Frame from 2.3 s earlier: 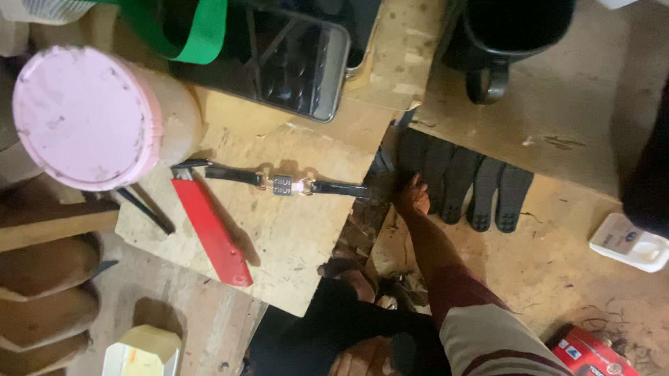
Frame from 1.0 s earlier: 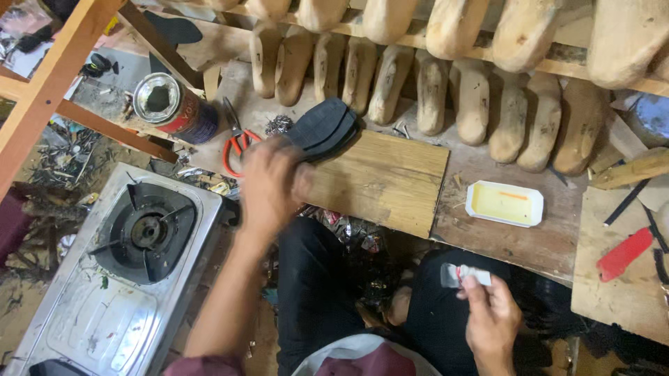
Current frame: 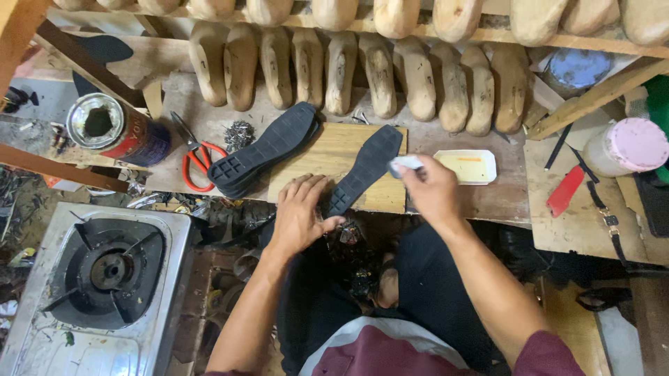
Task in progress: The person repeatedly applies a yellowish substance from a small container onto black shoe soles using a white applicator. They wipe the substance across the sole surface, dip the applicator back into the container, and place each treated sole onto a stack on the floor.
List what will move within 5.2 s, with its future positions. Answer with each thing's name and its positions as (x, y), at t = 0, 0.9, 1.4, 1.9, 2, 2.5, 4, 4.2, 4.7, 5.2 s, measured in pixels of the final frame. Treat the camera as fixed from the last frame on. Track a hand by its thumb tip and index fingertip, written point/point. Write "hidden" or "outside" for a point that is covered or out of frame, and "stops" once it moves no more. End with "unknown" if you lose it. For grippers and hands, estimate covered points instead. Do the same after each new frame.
white applicator: (403, 165) (356, 168) (391, 160) (373, 165) (369, 168) (338, 185) (357, 185) (396, 151) (365, 187) (400, 125)
black shoe sole: (364, 170) (363, 171) (364, 168) (376, 157) (375, 159) (375, 160) (377, 157) (375, 160) (367, 184) (371, 184)
left hand: (340, 222)/(325, 184) (339, 221)/(326, 191) (338, 221)/(326, 191) (349, 208)/(334, 180) (344, 209)/(332, 180) (342, 210)/(325, 170) (333, 202)/(321, 166) (333, 203)/(323, 169) (340, 236)/(320, 198) (331, 233)/(322, 207)
right hand: (397, 171)/(399, 162) (357, 166)/(349, 163) (393, 165)/(389, 157) (381, 164)/(379, 155) (371, 174)/(369, 165) (346, 187)/(342, 181) (370, 185)/(365, 176) (396, 156)/(393, 148) (371, 188)/(368, 180) (403, 123)/(399, 117)

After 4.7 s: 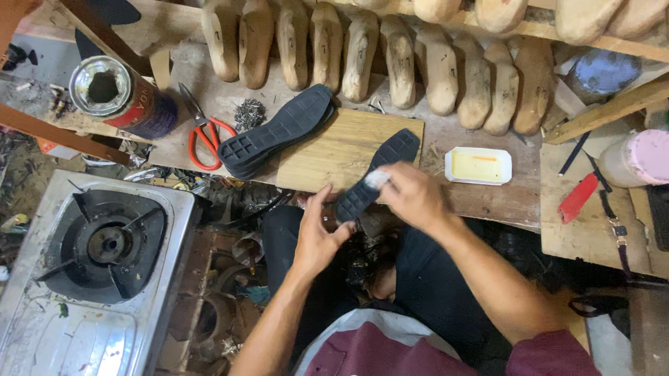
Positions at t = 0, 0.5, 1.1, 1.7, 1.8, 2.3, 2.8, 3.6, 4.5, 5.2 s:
white applicator: (376, 179) (416, 117) (411, 151) (424, 224) (426, 225) (485, 250) (521, 356) (520, 362) hidden (505, 251)
black shoe sole: (377, 175) (380, 176) (380, 178) (385, 182) (386, 185) (446, 247) (513, 348) (512, 349) hidden hidden
black shoe sole: (277, 127) (277, 127) (277, 127) (277, 127) (277, 127) (277, 127) (277, 127) (277, 127) (277, 127) (303, 126)
left hand: (347, 226)/(329, 187) (337, 222)/(328, 196) (344, 228)/(336, 201) (365, 240)/(356, 205) (370, 244)/(361, 207) (406, 287)/(405, 247) (399, 285)/(402, 261) (394, 295)/(399, 275) (350, 208)/(348, 187) (291, 161)/(275, 142)
right hand: (382, 181)/(380, 171) (420, 116)/(416, 109) (417, 155)/(415, 147) (432, 227)/(431, 214) (431, 234)/(434, 217) (456, 296)/(498, 260) (501, 354)/(531, 347) (530, 354)/(537, 351) (457, 322)/(465, 311) (505, 255)/(507, 247)

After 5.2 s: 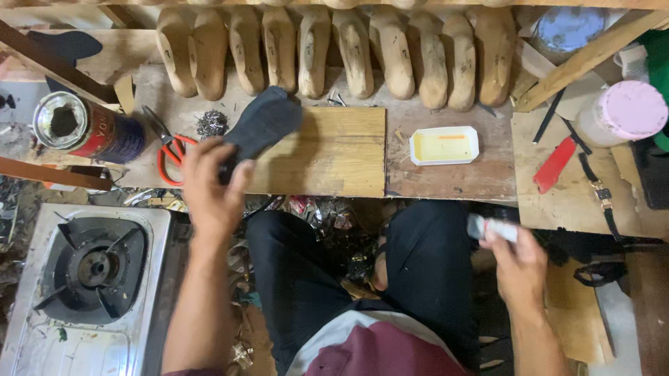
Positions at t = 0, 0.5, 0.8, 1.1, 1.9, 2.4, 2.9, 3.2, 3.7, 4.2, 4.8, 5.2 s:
white applicator: (490, 229) (451, 138) (448, 141) (451, 143) (346, 135) (328, 146) (341, 171) (365, 112) (310, 172) (299, 177) (323, 185) (312, 198)
black shoe sole: (256, 131) (332, 153) (333, 153) (333, 153) (337, 153) (336, 153) (339, 150) (339, 150) (344, 147) stops
left hand: (250, 167)/(229, 150) (311, 195)/(293, 161) (301, 202)/(288, 171) (302, 204)/(289, 171) (310, 205)/(298, 172) (311, 206)/(299, 173) (314, 204)/(300, 171) (309, 201)/(297, 168) (306, 197)/(289, 160) (299, 196)/(285, 157) (303, 191)/(286, 157) (304, 191)/(286, 156)
right hand: (490, 233)/(492, 224) (450, 141)/(458, 127) (449, 144)/(454, 131) (452, 145)/(456, 132) (350, 134)/(348, 127) (334, 141)/(331, 137) (350, 170)/(349, 163) (365, 111)/(368, 112) (319, 166)/(318, 161) (311, 174)/(305, 174) (334, 182)/(329, 179) (325, 193)/(321, 189)

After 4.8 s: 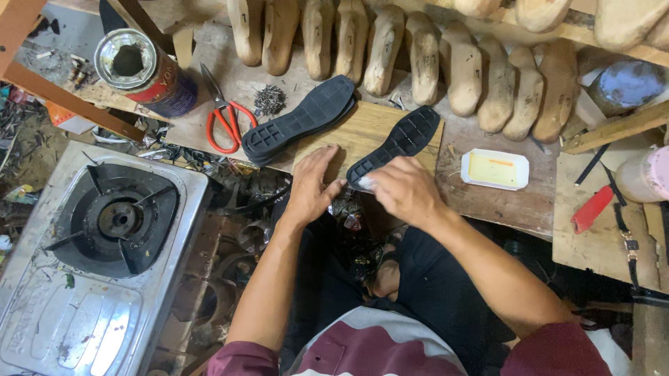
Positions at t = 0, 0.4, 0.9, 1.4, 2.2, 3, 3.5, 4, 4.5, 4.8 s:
white applicator: (367, 183) (358, 192) (359, 161) (436, 132) (425, 116) (438, 211) (495, 247) outside outside (518, 373)
black shoe sole: (394, 148) (395, 148) (395, 147) (392, 151) (381, 164) (401, 185) (453, 244) outside outside outside
left hand: (343, 184)/(335, 147) (344, 184)/(335, 146) (328, 179)/(331, 143) (363, 198)/(352, 149) (336, 205)/(325, 179) (391, 249)/(381, 207) (392, 235)/(386, 198) (354, 160)/(353, 146) stops
right hand: (379, 182)/(373, 178) (371, 190)/(368, 185) (366, 165)/(358, 162) (437, 133)/(439, 125) (425, 115)/(425, 107) (436, 238)/(447, 214) (472, 292)/(510, 251) outside outside (460, 358)/(465, 350)

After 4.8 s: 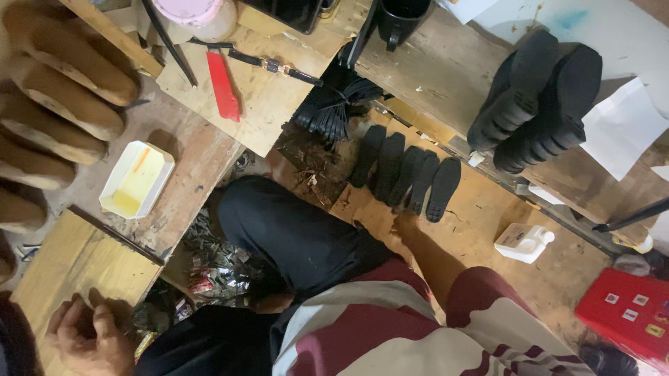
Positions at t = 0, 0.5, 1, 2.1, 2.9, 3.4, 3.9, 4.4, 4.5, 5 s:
white applicator: (411, 178) (384, 175) (358, 172) (62, 234) (80, 221) (66, 217) (86, 237) (101, 281) (96, 296) (124, 320)
black shoe sole: outside outside (4, 368) (111, 278) (105, 276) (107, 273) (101, 254) (102, 254) (101, 254) (95, 256)
left hand: (100, 308)/(88, 302) (60, 350)/(38, 349) outside (155, 327)/(114, 327) (154, 328)/(112, 327) (153, 325)/(112, 325) (148, 304)/(106, 306) (145, 310)/(90, 314) (145, 310)/(86, 315) (139, 319)/(80, 322)
right hand: (386, 218)/(385, 207) (383, 212)/(380, 202) (359, 169)/(359, 162) (66, 237)/(52, 232) (79, 219)/(74, 218) (59, 216)/(54, 217) (96, 246)/(83, 241) (106, 272)/(103, 269) (103, 291)/(98, 290) (140, 301)/(119, 324)

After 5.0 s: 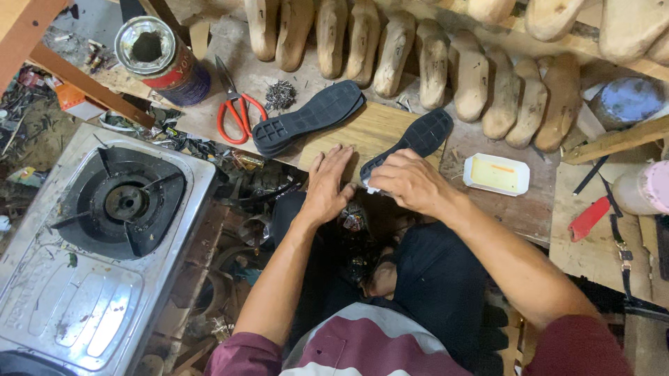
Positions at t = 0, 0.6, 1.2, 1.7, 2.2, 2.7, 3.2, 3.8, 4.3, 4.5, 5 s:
white applicator: (371, 185) (388, 176) (437, 142) (395, 147) (411, 164) (431, 218) (505, 267) outside outside outside (486, 366)
black shoe sole: (408, 147) (408, 148) (406, 149) (387, 168) (393, 169) (403, 185) (462, 260) outside outside outside (492, 365)
left hand: (353, 187)/(350, 147) (357, 181)/(349, 145) (370, 194)/(362, 153) (353, 210)/(339, 177) (354, 211)/(346, 182) (384, 243)/(371, 200) (424, 302)/(422, 251) (433, 321)/(452, 299) (424, 318)/(439, 300) (421, 319)/(436, 301) (413, 323)/(424, 302)
right hand: (388, 192)/(372, 184) (397, 174)/(395, 167) (440, 146)/(445, 136) (400, 142)/(400, 147) (417, 169)/(414, 161) (441, 222)/(439, 207) (470, 305)/(518, 273) outside outside outside (472, 348)/(503, 363)

